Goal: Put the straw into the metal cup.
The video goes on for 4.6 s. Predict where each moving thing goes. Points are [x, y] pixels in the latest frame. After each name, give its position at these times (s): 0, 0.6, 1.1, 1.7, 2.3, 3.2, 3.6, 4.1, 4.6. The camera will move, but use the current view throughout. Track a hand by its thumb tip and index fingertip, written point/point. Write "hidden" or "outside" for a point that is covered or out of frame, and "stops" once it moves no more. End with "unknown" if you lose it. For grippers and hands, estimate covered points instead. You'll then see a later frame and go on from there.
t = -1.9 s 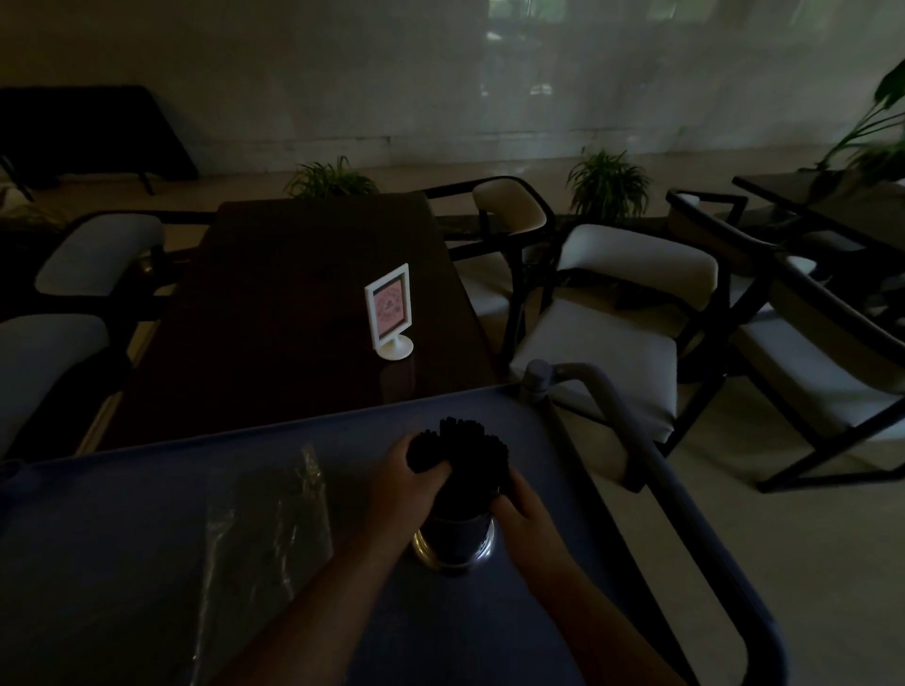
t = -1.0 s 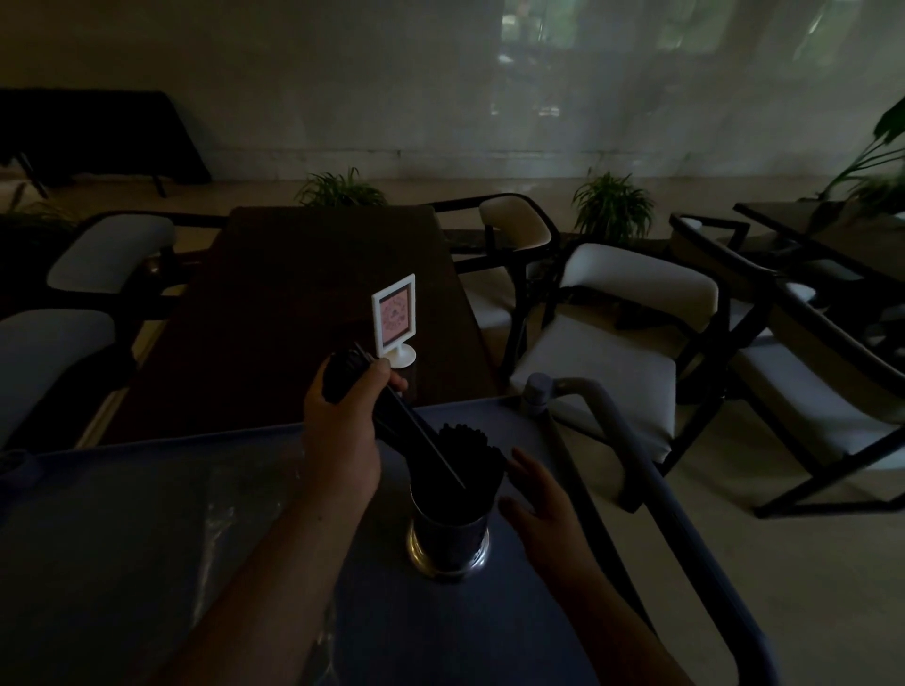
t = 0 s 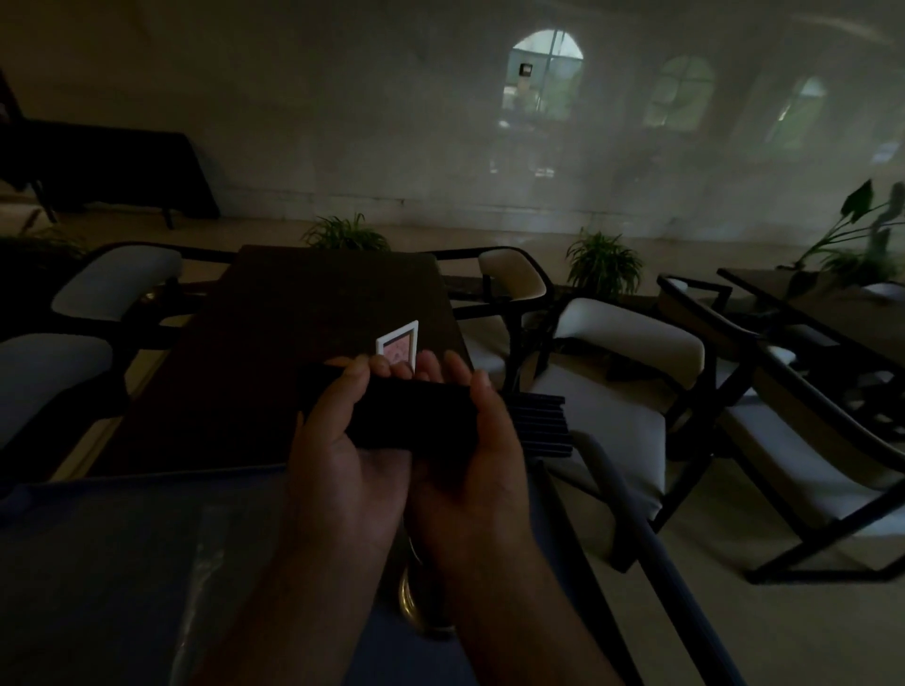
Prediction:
bundle of black straws: [431, 416] [473, 438] [524, 434] [543, 479] [507, 564] [517, 497] [490, 525] hidden hidden
left hand: [374, 373]/[373, 365] [416, 406]/[411, 400] [394, 442]/[427, 443] [427, 452]/[449, 460] [435, 470]/[451, 474] [436, 486]/[451, 490] [441, 489]/[452, 495] [448, 497]/[449, 487] [461, 594]/[431, 506]
right hand: [469, 373]/[435, 354] [541, 376]/[538, 402] [542, 358]/[542, 375] [600, 391]/[602, 409] [526, 497]/[535, 509] [490, 480]/[497, 470] [463, 518]/[494, 461] [449, 563]/[475, 508] [464, 566]/[477, 508]

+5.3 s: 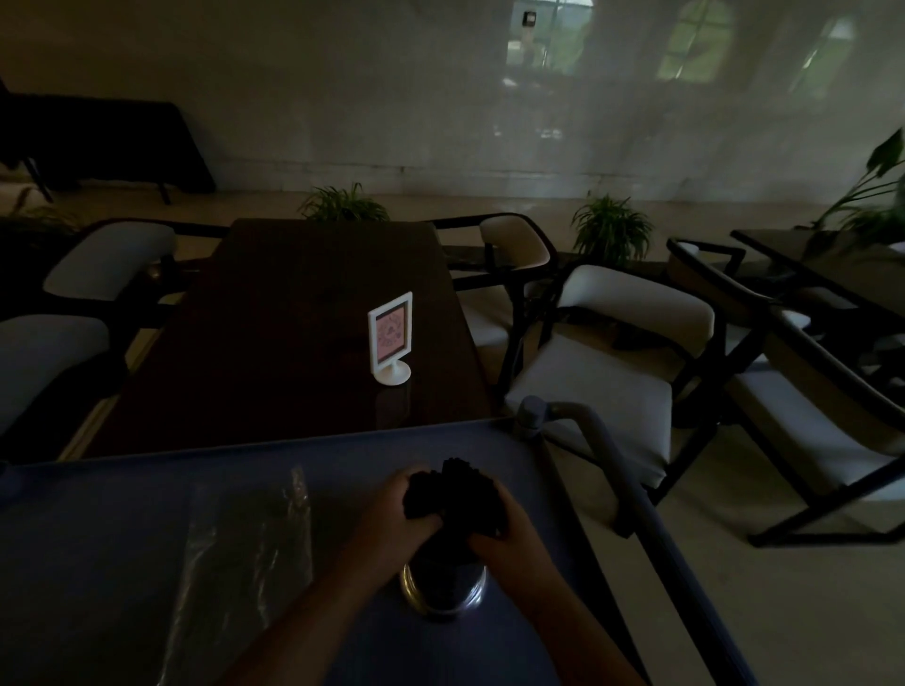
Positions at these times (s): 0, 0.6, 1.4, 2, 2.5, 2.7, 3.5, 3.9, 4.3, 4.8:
bundle of black straws: [424, 498] [421, 496] [408, 461] [396, 428] [351, 367] [366, 379] [481, 406] [498, 431] [474, 454] [491, 441]
left hand: [442, 515]/[432, 473] [443, 506]/[440, 486] [438, 444]/[445, 433] [408, 381]/[381, 356] [329, 303]/[319, 306] [332, 312]/[318, 317] [422, 406]/[433, 381] [425, 472]/[451, 473] [424, 480]/[454, 481] [427, 457]/[461, 465]
right hand: [465, 538]/[463, 488] [470, 536]/[463, 481] [457, 542]/[473, 481] [512, 475]/[530, 421] [489, 467]/[479, 488] [408, 446]/[367, 439] [562, 323]/[577, 344] [507, 333]/[528, 313] [463, 364]/[473, 350] [477, 374]/[493, 385]

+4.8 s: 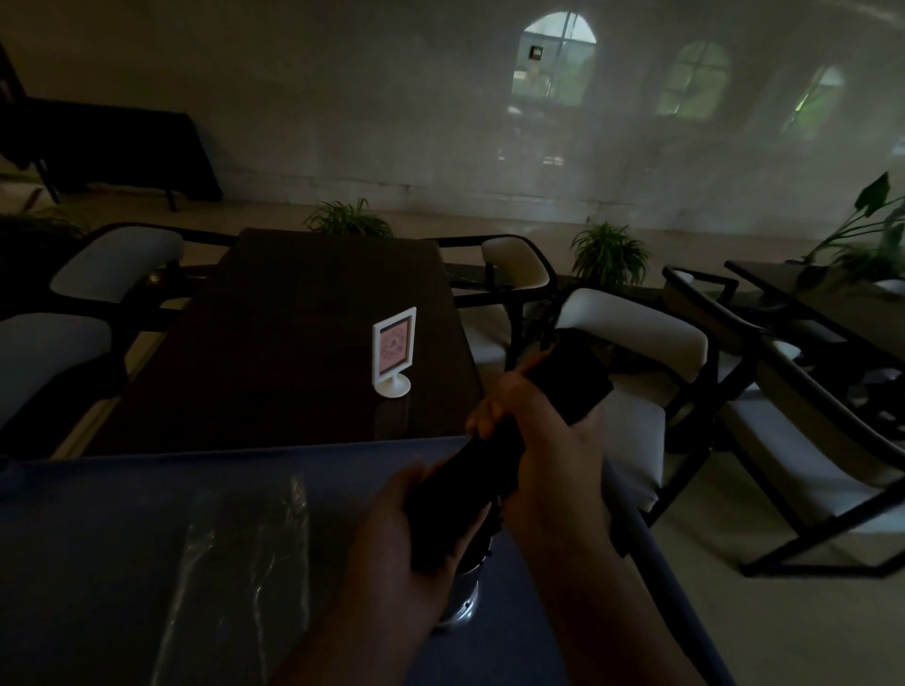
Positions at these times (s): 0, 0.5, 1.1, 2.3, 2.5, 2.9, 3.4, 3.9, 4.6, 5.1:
bundle of black straws: [498, 450] [515, 453] [531, 575] [507, 508] [516, 502] [504, 488] [484, 518] hidden hidden hidden
left hand: [434, 464]/[467, 472] [464, 473]/[491, 492] [415, 451]/[426, 443] [436, 478]/[454, 480] [436, 479]/[448, 485] [437, 475]/[457, 479] [436, 478]/[454, 488] [449, 488]/[448, 463] [430, 491]/[443, 491] [439, 579]/[418, 516]
right hand: [489, 385]/[504, 396] [494, 399]/[513, 414] [536, 502]/[550, 515] [515, 466]/[527, 476] [523, 462]/[526, 475] [476, 476]/[484, 467] [450, 528]/[489, 467] [463, 524]/[497, 472] [489, 487]/[460, 508] [489, 539]/[482, 512]

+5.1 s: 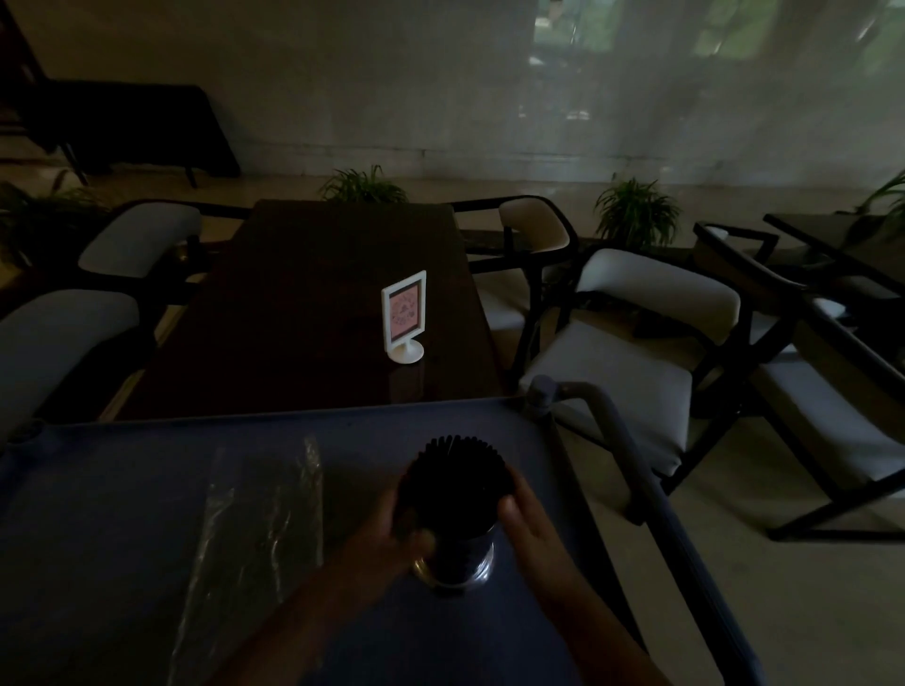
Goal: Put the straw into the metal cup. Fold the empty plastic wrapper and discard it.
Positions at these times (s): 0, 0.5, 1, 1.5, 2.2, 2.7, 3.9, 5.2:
clear plastic wrapper: [254, 552] [254, 552] [254, 552] [254, 552] [254, 552] [212, 566] [247, 527] [185, 453]
left hand: [438, 534]/[422, 475] [453, 541]/[448, 449] [460, 498]/[453, 450] [454, 497]/[439, 431] [268, 455]/[275, 436] [160, 510]/[167, 497] [179, 533]/[179, 538] [93, 392]/[94, 384]
right hand: [492, 497]/[485, 471] [462, 515]/[473, 446] [465, 491]/[468, 456] [478, 503]/[488, 426] [368, 445]/[358, 422] [285, 507]/[285, 500] [315, 509]/[317, 511] [278, 377]/[275, 357]

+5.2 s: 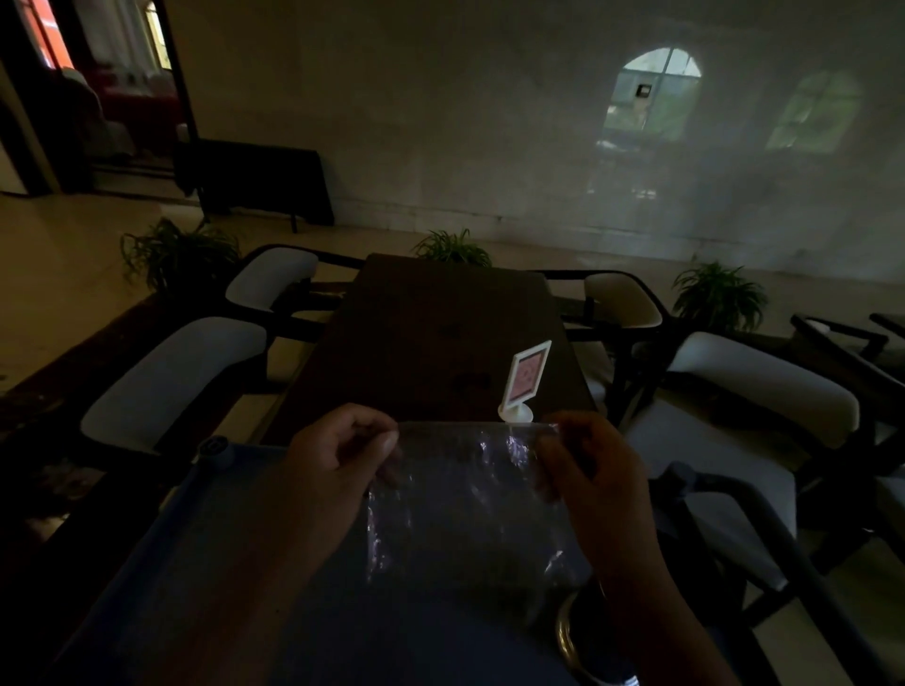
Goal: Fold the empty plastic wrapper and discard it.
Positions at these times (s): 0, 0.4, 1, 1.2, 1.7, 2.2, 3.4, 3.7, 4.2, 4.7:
clear plastic wrapper: [470, 502] [467, 494] [483, 521] [482, 526] [485, 507] [464, 552] [480, 514] [476, 532] [448, 508] [457, 479]
left hand: [389, 435]/[398, 429] [411, 476]/[419, 465] [402, 477]/[422, 457] [399, 484]/[414, 478] [414, 498]/[410, 474] [453, 532]/[458, 517] [438, 500]/[445, 477] [432, 501]/[446, 495] [427, 498]/[417, 460] [442, 505]/[443, 477]
right hand: [539, 444]/[540, 426] [530, 485]/[521, 476] [561, 477]/[536, 457] [565, 480]/[542, 472] [542, 492]/[547, 461] [500, 474]/[497, 430] [505, 512]/[496, 501] [535, 497]/[517, 487] [533, 490]/[519, 462] [467, 502]/[454, 487]

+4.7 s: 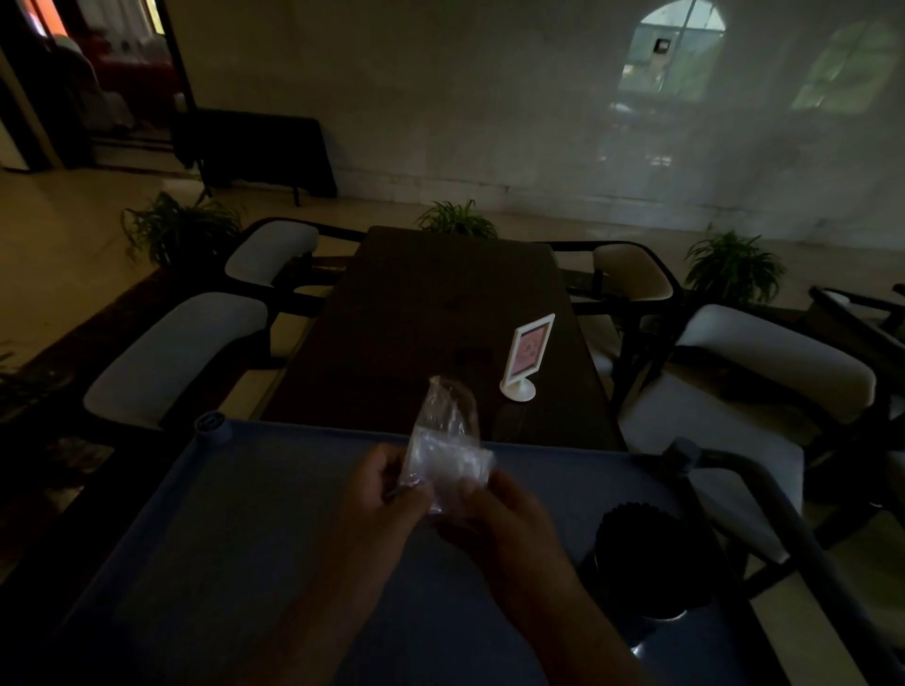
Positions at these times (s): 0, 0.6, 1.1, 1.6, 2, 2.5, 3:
clear plastic wrapper: [445, 460] [455, 498] [436, 521] outside outside outside outside
left hand: [432, 485]/[432, 457] [429, 492]/[440, 487] [409, 518]/[422, 519] outside outside outside outside
right hand: [455, 483]/[443, 467] [472, 508]/[466, 488] [454, 522]/[454, 509] [294, 678]/[285, 673] outside outside outside

